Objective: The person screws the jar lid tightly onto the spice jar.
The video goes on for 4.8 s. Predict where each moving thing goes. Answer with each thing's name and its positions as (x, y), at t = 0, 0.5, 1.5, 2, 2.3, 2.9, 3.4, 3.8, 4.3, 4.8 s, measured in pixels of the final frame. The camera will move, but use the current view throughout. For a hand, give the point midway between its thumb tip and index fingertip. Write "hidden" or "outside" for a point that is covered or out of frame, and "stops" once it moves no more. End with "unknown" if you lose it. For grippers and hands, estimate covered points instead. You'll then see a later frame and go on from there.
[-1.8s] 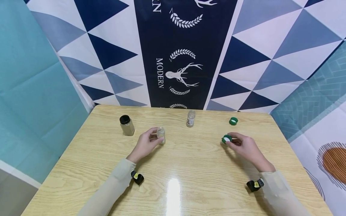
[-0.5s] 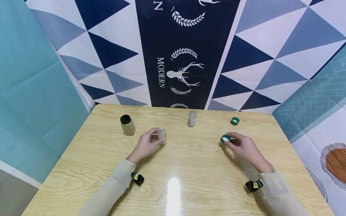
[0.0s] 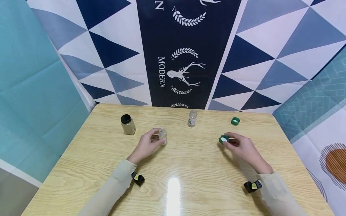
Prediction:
clear glass spice jar: (163, 136) (163, 137) (167, 140) (169, 141) (170, 142) (173, 144) (175, 147) (175, 147) (176, 149) (177, 150)
green jar lid: (224, 139) (222, 140) (218, 142) (215, 140) (213, 140) (211, 140) (209, 141) (208, 141) (206, 142) (202, 145)
left hand: (170, 135) (171, 136) (174, 139) (176, 140) (177, 141) (180, 143) (183, 146) (183, 146) (184, 148) (185, 150)
right hand: (230, 139) (228, 139) (224, 141) (220, 140) (218, 140) (217, 140) (215, 141) (214, 142) (211, 143) (208, 146)

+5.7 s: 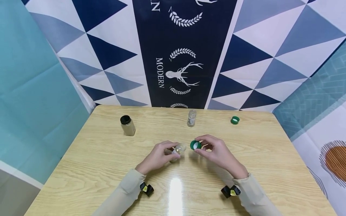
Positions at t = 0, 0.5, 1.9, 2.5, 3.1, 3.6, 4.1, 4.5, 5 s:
green jar lid: (196, 145) (191, 146) (187, 146) stops
right hand: (200, 146) (196, 147) (193, 146) (192, 147) stops

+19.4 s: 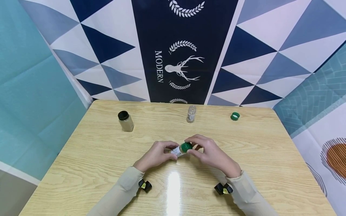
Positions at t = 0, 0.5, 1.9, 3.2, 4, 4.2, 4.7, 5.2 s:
clear glass spice jar: (177, 151) (177, 151) (178, 151) (177, 153) (174, 150) (173, 149) (172, 145) (169, 140)
green jar lid: (186, 147) (186, 146) (181, 145) (177, 145) (174, 142) (173, 140) (171, 136) (169, 131)
left hand: (185, 152) (185, 152) (184, 152) (179, 152) (178, 150) (177, 149) (176, 146) (173, 140)
right hand: (192, 148) (192, 148) (190, 146) (187, 155) (183, 151) (181, 149) (178, 144) (176, 139)

